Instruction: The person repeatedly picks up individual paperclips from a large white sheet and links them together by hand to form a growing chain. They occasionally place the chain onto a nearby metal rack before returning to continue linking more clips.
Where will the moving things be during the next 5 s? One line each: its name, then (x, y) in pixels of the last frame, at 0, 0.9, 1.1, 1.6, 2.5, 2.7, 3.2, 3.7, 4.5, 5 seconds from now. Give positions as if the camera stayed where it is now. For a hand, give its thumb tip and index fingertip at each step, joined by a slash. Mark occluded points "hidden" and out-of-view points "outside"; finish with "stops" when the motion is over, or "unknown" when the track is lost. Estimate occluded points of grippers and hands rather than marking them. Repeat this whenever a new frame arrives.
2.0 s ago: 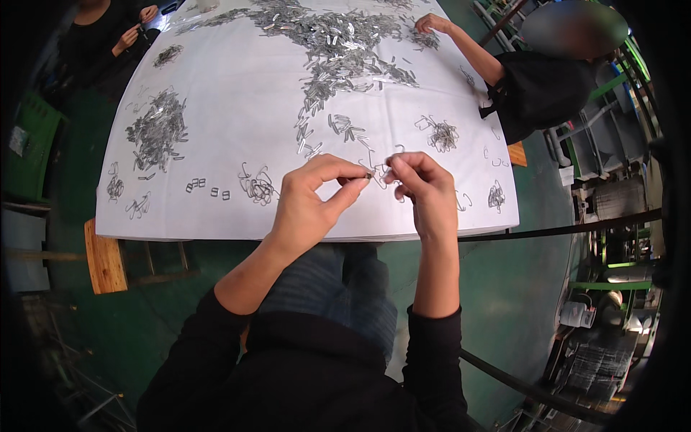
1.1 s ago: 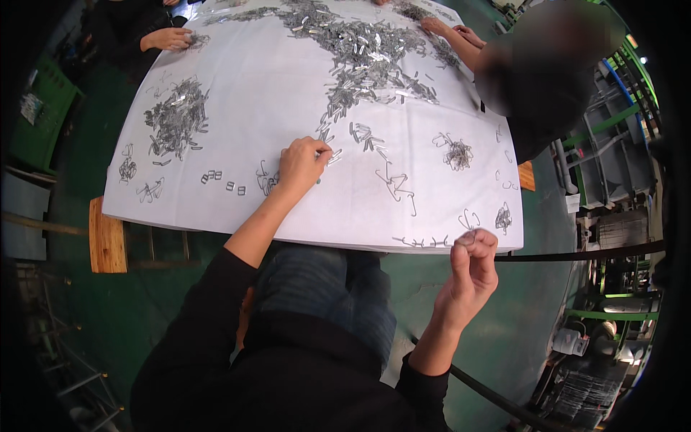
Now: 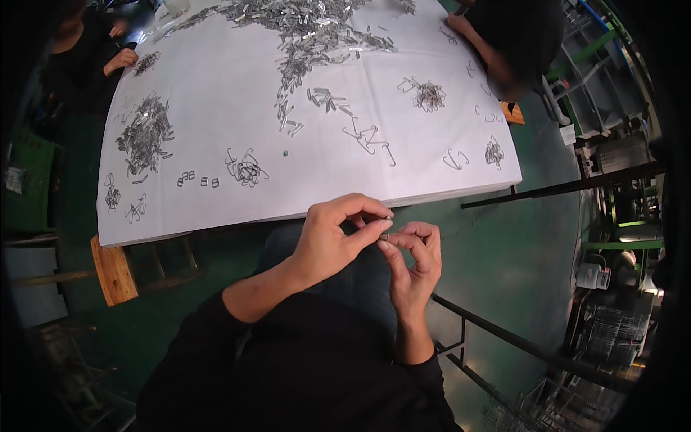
linked metal clip chain: (378, 234) (362, 233) (359, 238) (357, 232) (375, 232) (372, 233) (374, 226) (356, 219) (361, 224) (368, 228)
bent wire clip: hidden hidden (348, 131) (395, 196) (400, 229) hidden hidden hidden hidden hidden
bent wire clip: hidden hidden hidden (354, 124) (354, 124) (354, 124) (354, 124) (355, 124) (391, 217) (388, 219)
flat metal link: hidden hidden hidden hidden hidden (296, 119) (383, 208) hidden hidden hidden
left hand: (383, 227)/(385, 215) (371, 240)/(374, 231) (373, 242)/(375, 234) (364, 237)/(368, 225) (301, 134)/(300, 126) (299, 136)/(299, 128) (371, 214)/(373, 206) (368, 223)/(368, 214) (372, 230)/(372, 219) (375, 233)/(374, 223)
right hand: (381, 241)/(389, 236) (364, 143)/(367, 141) (349, 133)/(358, 133) (395, 200)/(391, 202) (394, 236)/(399, 233) (390, 236)/(394, 233) (374, 228)/(381, 226) (364, 133)/(371, 134) (395, 224)/(393, 221) (396, 223)/(399, 222)

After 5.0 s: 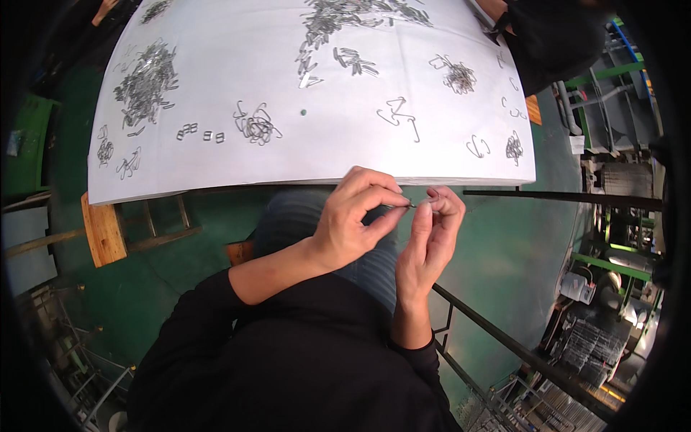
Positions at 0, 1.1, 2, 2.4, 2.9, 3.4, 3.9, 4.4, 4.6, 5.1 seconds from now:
linked metal clip chain: (391, 206) (395, 202) (385, 201) (385, 195) (395, 197) (403, 199) (394, 201) (389, 188) (388, 189) (388, 198)
bent wire clip: (398, 107) (398, 107) (392, 105) (426, 140) (437, 185) (443, 199) hidden hidden hidden hidden
flat metal link: hidden hidden hidden hidden (323, 78) (317, 81) (413, 146) (440, 177) hidden hidden
left hand: (397, 212)/(399, 201) (406, 181)/(407, 177) (403, 206)/(409, 198) (400, 196)/(407, 190) (406, 197)/(419, 185) (318, 88)/(317, 81) (389, 145)/(388, 140) (411, 189)/(415, 177) (404, 198)/(407, 186) (408, 203)/(411, 194)
right hand: (423, 205)/(425, 205) (402, 206)/(414, 204) (394, 105)/(402, 108) (430, 140)/(427, 142) (432, 193)/(434, 192) (433, 204)/(438, 204) (413, 198)/(418, 195) (413, 192)/(418, 185) (411, 137)/(413, 132) (387, 109)/(390, 110)

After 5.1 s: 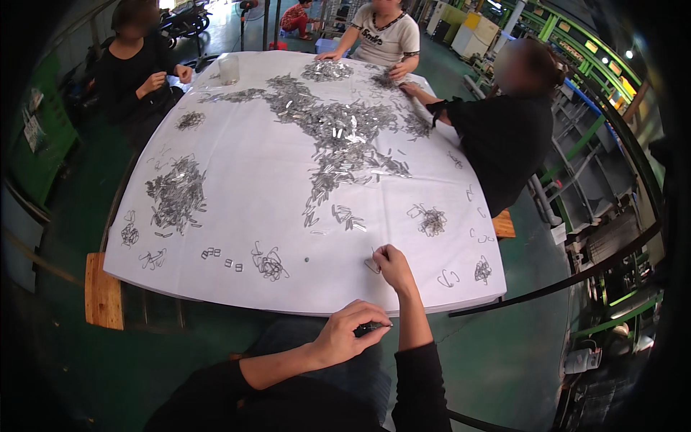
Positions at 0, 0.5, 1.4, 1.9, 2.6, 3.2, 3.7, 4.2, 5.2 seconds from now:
linked metal clip chain: (369, 326) (371, 328) (381, 327) (372, 331) (367, 322) (358, 326) (367, 321) (379, 322) (386, 338)
bent wire clip: (375, 253) (406, 326) (408, 326) hidden hidden hidden hidden hidden hidden
bent wire clip: (370, 267) (370, 267) (370, 267) (370, 267) (370, 267) (382, 265) (398, 317) (415, 319) (415, 340)
flat metal link: (319, 232) (319, 232) (316, 225) (394, 308) (389, 318) hidden hidden hidden hidden
left hand: (385, 329)/(387, 323) (384, 331)/(386, 323) (314, 232)/(317, 225) (381, 309)/(385, 303) (379, 327)/(383, 319) (373, 328)/(378, 322) (378, 323)/(382, 316) (366, 255)/(373, 243) (344, 254)/(353, 250)
right hand: (372, 254)/(375, 255) (408, 328)/(405, 327) (404, 330)/(407, 328) (385, 330)/(388, 327) (393, 309)/(395, 305) (384, 265)/(381, 272) (399, 322)/(399, 321) (408, 326)/(412, 324) (406, 344)/(409, 342)

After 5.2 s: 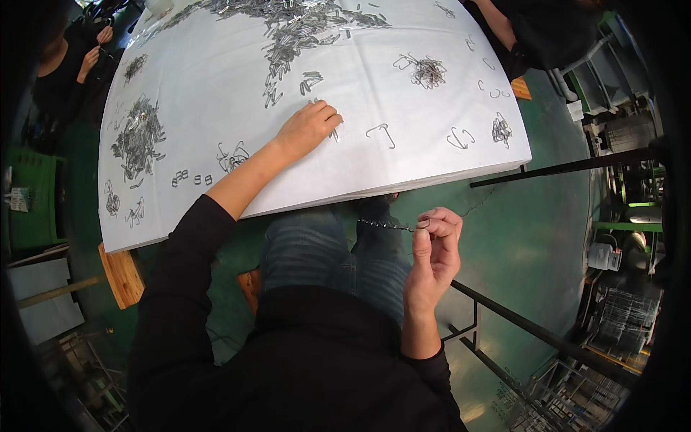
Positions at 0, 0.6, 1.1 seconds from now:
flat metal link: (336, 122) (389, 193) (394, 209)
left hand: (328, 128)/(337, 121) (378, 199)/(381, 190) (383, 219)/(386, 209)
right hand: (413, 230)/(417, 228) (382, 225)/(387, 223) (384, 226)/(390, 223)

